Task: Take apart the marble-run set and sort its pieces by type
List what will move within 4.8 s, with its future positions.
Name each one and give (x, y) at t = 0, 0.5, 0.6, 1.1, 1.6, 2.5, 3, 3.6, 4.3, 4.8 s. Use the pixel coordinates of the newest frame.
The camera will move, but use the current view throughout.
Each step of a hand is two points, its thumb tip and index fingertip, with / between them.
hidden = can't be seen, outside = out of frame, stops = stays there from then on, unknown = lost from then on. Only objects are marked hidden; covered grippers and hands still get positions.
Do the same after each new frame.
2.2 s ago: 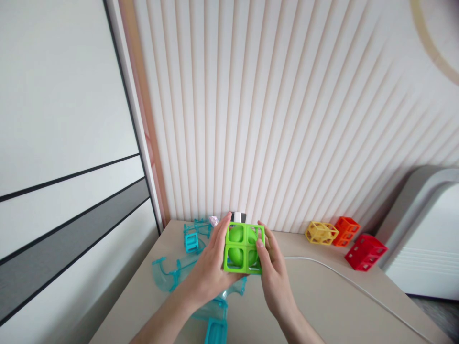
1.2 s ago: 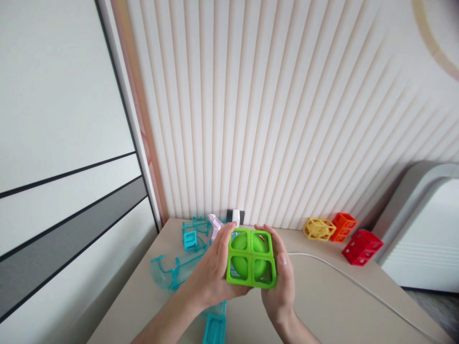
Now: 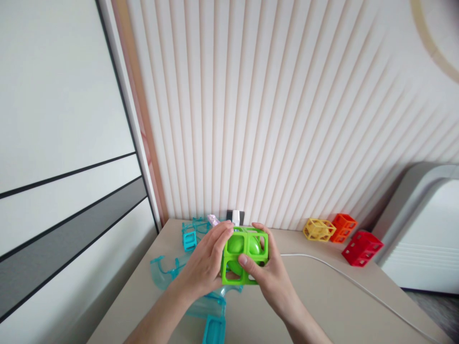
green magnetic block assembly: (245, 255) (243, 256) (243, 257) (244, 271) (248, 308) (262, 272) (279, 267) (334, 247) stops
left hand: (241, 271)/(233, 230) (241, 276)/(230, 229) (240, 276)/(230, 230) (240, 285)/(227, 237) (243, 307)/(227, 255) (242, 275)/(257, 261) (254, 274)/(279, 272) (206, 280)/(216, 269) (206, 283)/(215, 271) (194, 254)/(196, 242)
right hand: (243, 252)/(252, 226) (248, 250)/(250, 223) (248, 251)/(250, 225) (259, 259)/(243, 245) (264, 288)/(247, 261) (244, 292)/(277, 252) (267, 279)/(299, 250) (320, 245)/(357, 247) (318, 250)/(351, 248) (236, 343)/(227, 314)

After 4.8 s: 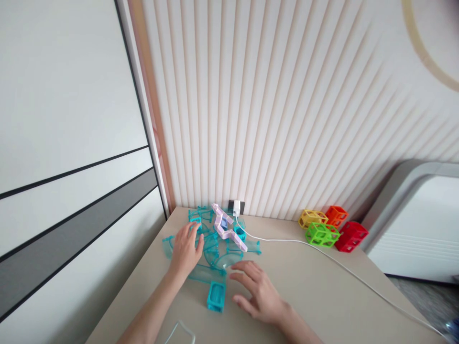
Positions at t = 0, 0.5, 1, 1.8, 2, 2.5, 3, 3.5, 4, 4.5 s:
teal magnetic cube: (217, 296) (217, 297) (231, 282) (234, 274) (234, 274) (250, 239) (249, 209) (250, 218) (250, 221) (226, 202)
teal magnetic cube: (195, 223) (195, 226) (196, 227) (198, 226) (199, 229) (221, 228) (236, 223) (236, 228) (236, 231) (217, 217)
left hand: (200, 235)/(201, 225) (197, 230)/(195, 222) (196, 230)/(195, 224) (198, 228)/(194, 222) (198, 226)/(196, 225) (221, 221)/(222, 215) (240, 216)/(241, 208) (240, 219)/(245, 214) (241, 221)/(247, 216) (218, 200)/(224, 201)
right hand: (234, 299)/(227, 279) (222, 315)/(214, 285) (236, 280)/(229, 266) (239, 271)/(231, 263) (239, 271)/(231, 262) (251, 242)/(253, 230) (250, 216)/(253, 200) (253, 223)/(250, 221) (253, 226)/(250, 227) (254, 222)/(250, 223)

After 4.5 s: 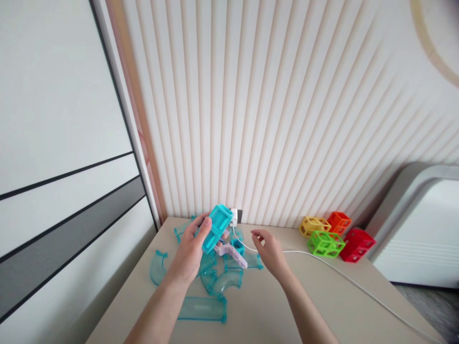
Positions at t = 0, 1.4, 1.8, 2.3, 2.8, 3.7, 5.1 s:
teal magnetic cube: (221, 217) (216, 215) (230, 225) (250, 248) (248, 241) (246, 254) (243, 237)
teal magnetic cube: (210, 237) (208, 236) (221, 245) (235, 263) (241, 262) (244, 274) (253, 256)
teal magnetic cube: (237, 247) (240, 247) (252, 233) (266, 235) (256, 223) (248, 232) (231, 219)
left hand: (212, 217)/(219, 215) (206, 214)/(216, 213) (223, 223)/(226, 219) (246, 244)/(245, 238) (243, 237)/(244, 233) (245, 240)/(249, 229) (235, 228)/(233, 228)
right hand: (254, 234)/(248, 235) (242, 245)/(246, 250) (262, 226)/(255, 235) (273, 226)/(270, 238) (262, 233)/(262, 211) (254, 246)/(250, 226) (243, 253)/(248, 230)

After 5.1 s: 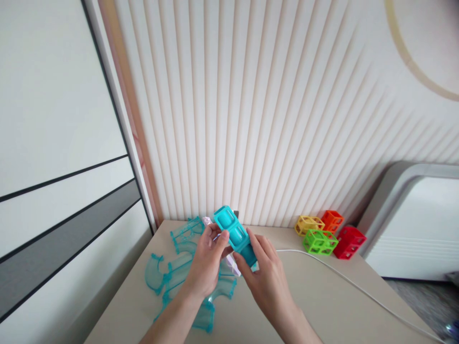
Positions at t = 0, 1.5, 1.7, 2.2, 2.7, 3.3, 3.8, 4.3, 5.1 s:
teal magnetic cube: (237, 237) (242, 231) (242, 233) (243, 235) (334, 251) (380, 275) stops
teal magnetic cube: (247, 255) (241, 252) (241, 254) (240, 255) (324, 258) (369, 282) stops
teal magnetic cube: (226, 219) (242, 210) (242, 211) (245, 212) (344, 244) (389, 267) (392, 271) stops
left hand: (229, 228)/(228, 228) (237, 239)/(235, 229) (236, 240)/(234, 231) (237, 240)/(237, 233) (234, 244)/(235, 237) (224, 284)/(223, 279) (188, 315)/(196, 303) (191, 320)/(199, 314) (193, 316)/(201, 314)
right hand: (237, 252)/(243, 229) (248, 240)/(240, 225) (248, 242)/(240, 227) (242, 246)/(239, 229) (325, 257)/(338, 255) (368, 276)/(384, 279) (373, 282)/(400, 283) (253, 269)/(246, 265) (253, 269)/(246, 268)

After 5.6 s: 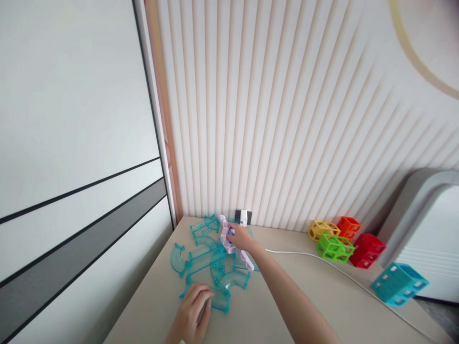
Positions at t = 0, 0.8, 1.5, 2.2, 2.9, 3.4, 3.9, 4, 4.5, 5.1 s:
blue magnetic cube: (234, 236) (238, 233) (265, 241) (342, 285) outside outside stops
clear teal straight track: (245, 265) (245, 265) (245, 265) (245, 265) (245, 265) (245, 265) (255, 268) (258, 269) (262, 265) (264, 264)
clear teal straight track: (202, 259) (202, 259) (202, 259) (202, 259) (202, 259) (202, 259) (202, 259) (202, 259) (207, 258) (212, 254)
left hand: (209, 301)/(216, 297) (227, 246)/(229, 236) (255, 246)/(254, 231) (248, 279)/(258, 273) (224, 289)/(232, 290) (221, 286)/(229, 281) (227, 294)/(231, 282) (227, 293)/(231, 284) (204, 266)/(205, 253) (205, 260)/(209, 252)

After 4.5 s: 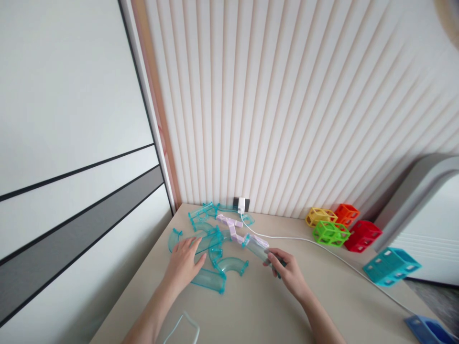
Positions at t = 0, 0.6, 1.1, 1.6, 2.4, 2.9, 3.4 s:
clear teal straight track: (258, 249) (260, 248) (258, 250) (251, 238) (266, 244) (254, 248) (252, 248)
clear teal straight track: (205, 243) (209, 239) (208, 232) (217, 237) (235, 246) (241, 259) (238, 253)
left hand: (202, 250)/(203, 238) (202, 244)/(207, 237) (202, 238)/(206, 233) unknown
right hand: (267, 252)/(262, 254) (267, 248)/(262, 250) (265, 250)/(260, 253) (260, 242)/(251, 238) (271, 242)/(265, 248) (258, 250)/(250, 254) (257, 253)/(249, 245)

